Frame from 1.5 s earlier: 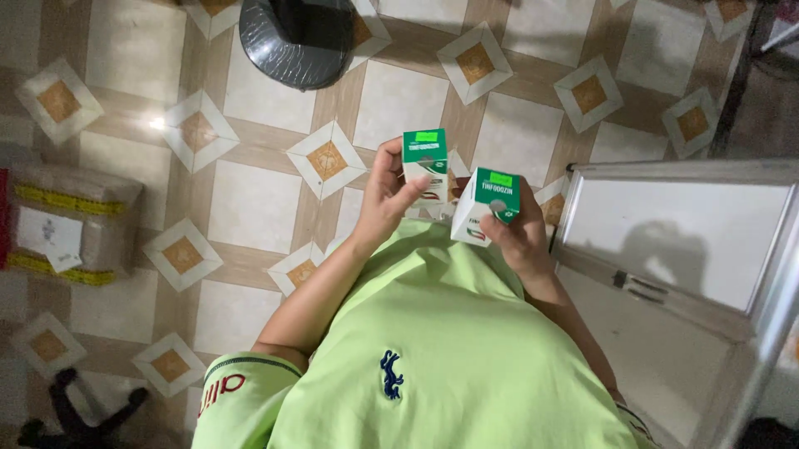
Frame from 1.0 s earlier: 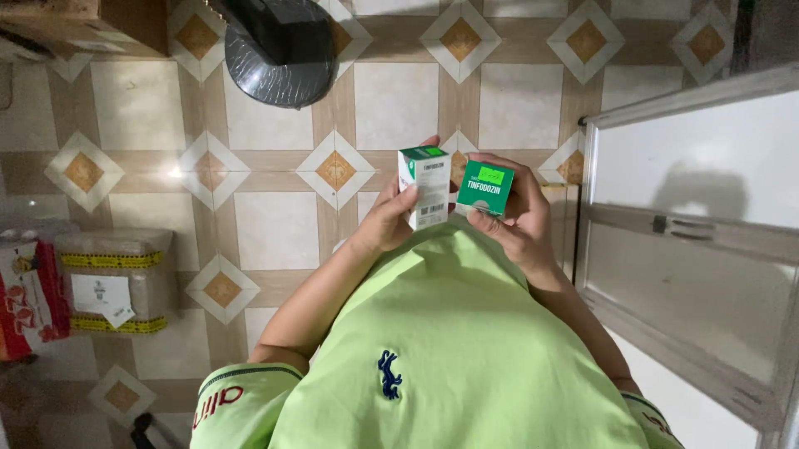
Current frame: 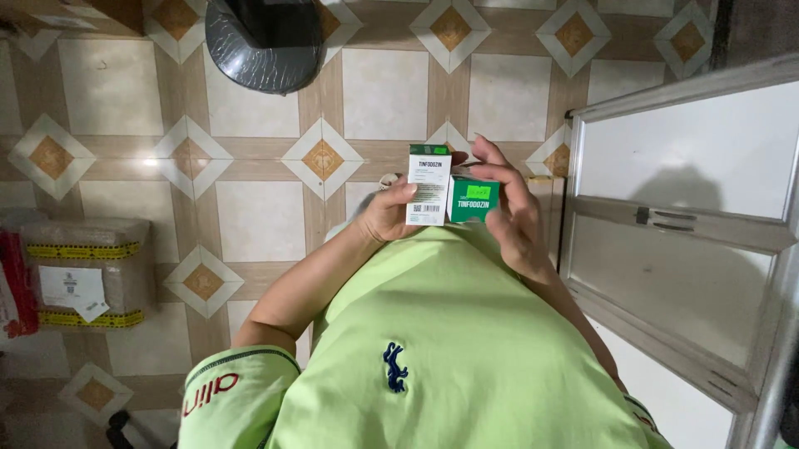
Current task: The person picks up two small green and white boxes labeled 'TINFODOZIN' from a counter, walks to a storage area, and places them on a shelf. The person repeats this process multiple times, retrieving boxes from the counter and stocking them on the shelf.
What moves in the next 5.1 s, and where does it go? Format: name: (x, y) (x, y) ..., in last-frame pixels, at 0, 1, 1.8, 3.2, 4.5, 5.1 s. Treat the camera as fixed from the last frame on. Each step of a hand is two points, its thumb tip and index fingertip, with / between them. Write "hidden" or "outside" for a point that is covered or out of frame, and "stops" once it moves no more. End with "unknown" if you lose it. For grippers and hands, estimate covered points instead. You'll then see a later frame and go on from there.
green and white TINFODOZIN box: (428, 185) (433, 171) (424, 155) (437, 168) (438, 173) (429, 168)
green and white TINFODOZIN box: (473, 201) (476, 187) (467, 162) (493, 172) (478, 174) (471, 172)
left hand: (413, 187)/(453, 153) (422, 170)/(452, 151) (410, 144)/(451, 134) (419, 155)/(459, 155) (415, 159)/(452, 164) (439, 178)/(443, 149)
right hand: (480, 210)/(472, 173) (505, 163)/(476, 157) (473, 161)/(472, 129) (514, 164)/(504, 144) (502, 166)/(491, 143) (487, 170)/(492, 139)

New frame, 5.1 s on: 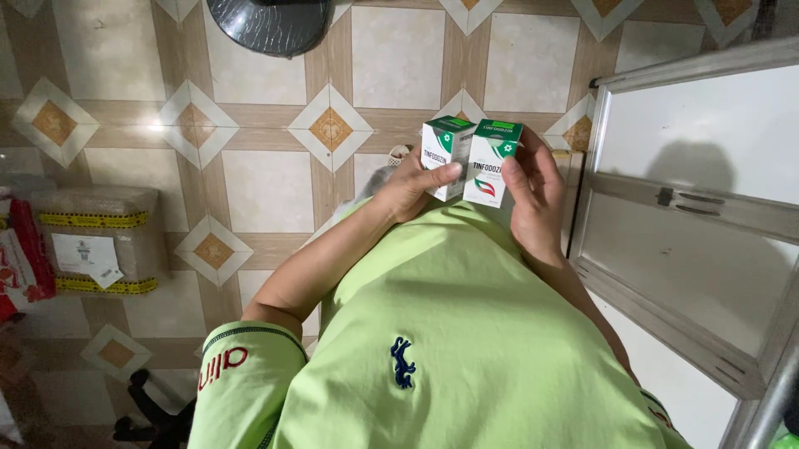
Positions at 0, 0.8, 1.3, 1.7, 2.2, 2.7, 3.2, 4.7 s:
green and white TINFODOZIN box: (446, 155) (457, 152) (486, 136) (520, 48) outside outside outside outside
green and white TINFODOZIN box: (492, 162) (497, 167) (516, 159) (556, 57) outside outside outside outside
left hand: (456, 167)/(461, 133) (478, 186)/(466, 130) (494, 175)/(494, 112) (531, 84)/(524, 28) outside outside outside outside
right hand: (509, 162)/(516, 126) (508, 174)/(522, 137) (517, 162)/(541, 123) (550, 69)/(563, 22) outside outside outside outside

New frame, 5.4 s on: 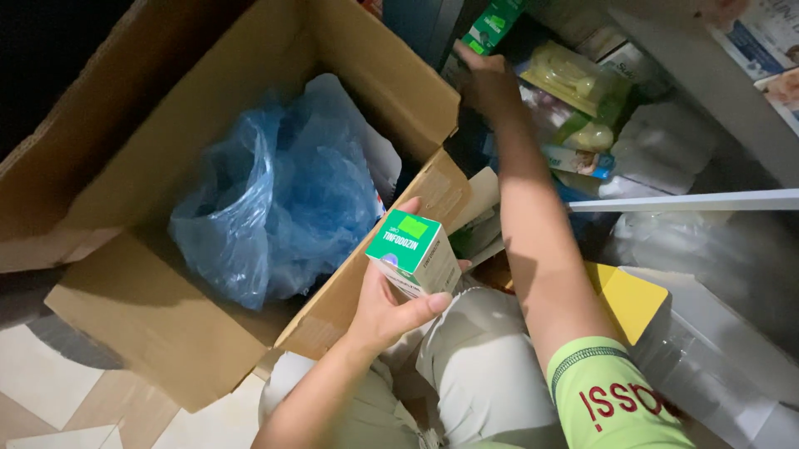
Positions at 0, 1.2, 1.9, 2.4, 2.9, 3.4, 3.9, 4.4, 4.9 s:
green and white TINFODOZIN box: (413, 254) (434, 251) (557, 125) (461, 72) (445, 72) (443, 69) (468, 55) hidden hidden
left hand: (442, 301)/(415, 205) (474, 289)/(416, 220) (441, 270)/(390, 227) (435, 273)/(409, 235) (433, 273)/(413, 236) (442, 275)/(424, 237) (506, 290)/(512, 254) outside outside
right hand: (461, 83)/(454, 42) (494, 213)/(478, 163) (538, 155)/(584, 101) (452, 93)/(474, 62) (451, 91)/(456, 57) (436, 84)/(463, 52) (500, 42)/(508, 33) (507, 296)/(503, 287) outside

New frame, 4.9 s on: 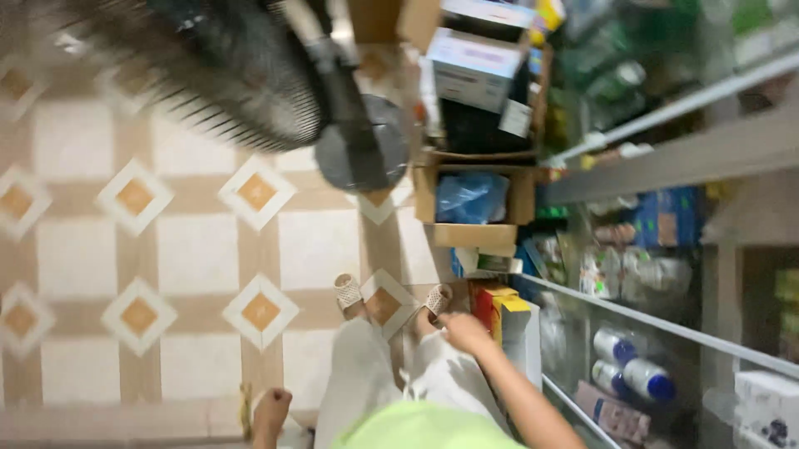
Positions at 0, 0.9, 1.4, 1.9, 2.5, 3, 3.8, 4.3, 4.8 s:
left hand: (295, 386)/(290, 390) (189, 386)/(187, 382) (93, 352)/(93, 352) (2, 282)/(14, 286) outside outside outside outside outside
right hand: (442, 336)/(439, 323) (254, 290)/(252, 274) (17, 194)/(21, 192) outside outside outside outside outside outside

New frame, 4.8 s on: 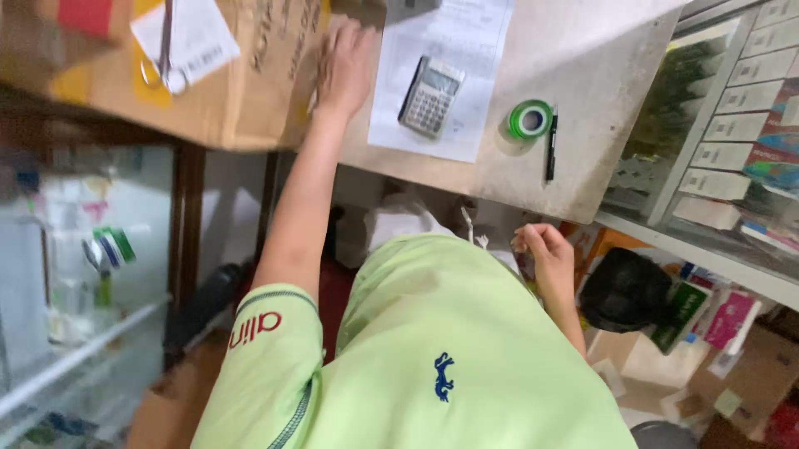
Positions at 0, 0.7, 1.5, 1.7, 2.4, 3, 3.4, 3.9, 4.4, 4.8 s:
pair of green and white TINFODOZIN boxes: hidden outside (398, 22) (439, 81) (581, 366) outside outside outside outside outside
left hand: (364, 59)/(371, 35) outside (396, 22)/outside (425, 67)/(437, 54) (570, 390)/(648, 374) outside outside outside outside outside
right hand: (529, 227)/(521, 234) (474, 211)/(467, 215) (455, 209)/(448, 211) (464, 202)/(457, 197) (584, 386)/(570, 332) outside outside outside outside outside

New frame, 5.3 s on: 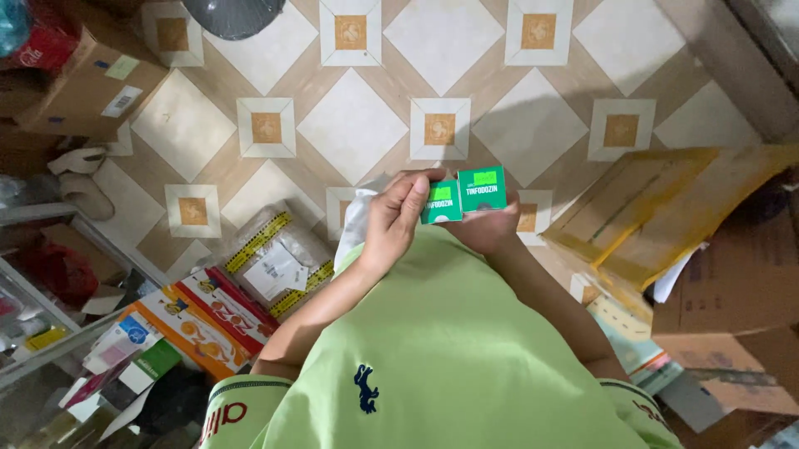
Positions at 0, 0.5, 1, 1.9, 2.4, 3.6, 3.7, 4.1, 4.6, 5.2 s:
pair of green and white TINFODOZIN boxes: (463, 196) (501, 73) outside outside outside outside outside outside outside outside
left hand: (423, 181)/(439, 174) (487, 48)/(487, 17) outside outside outside outside outside outside outside outside
right hand: (508, 184)/(462, 175) (542, 83)/(497, 72) outside outside outside outside outside outside outside outside

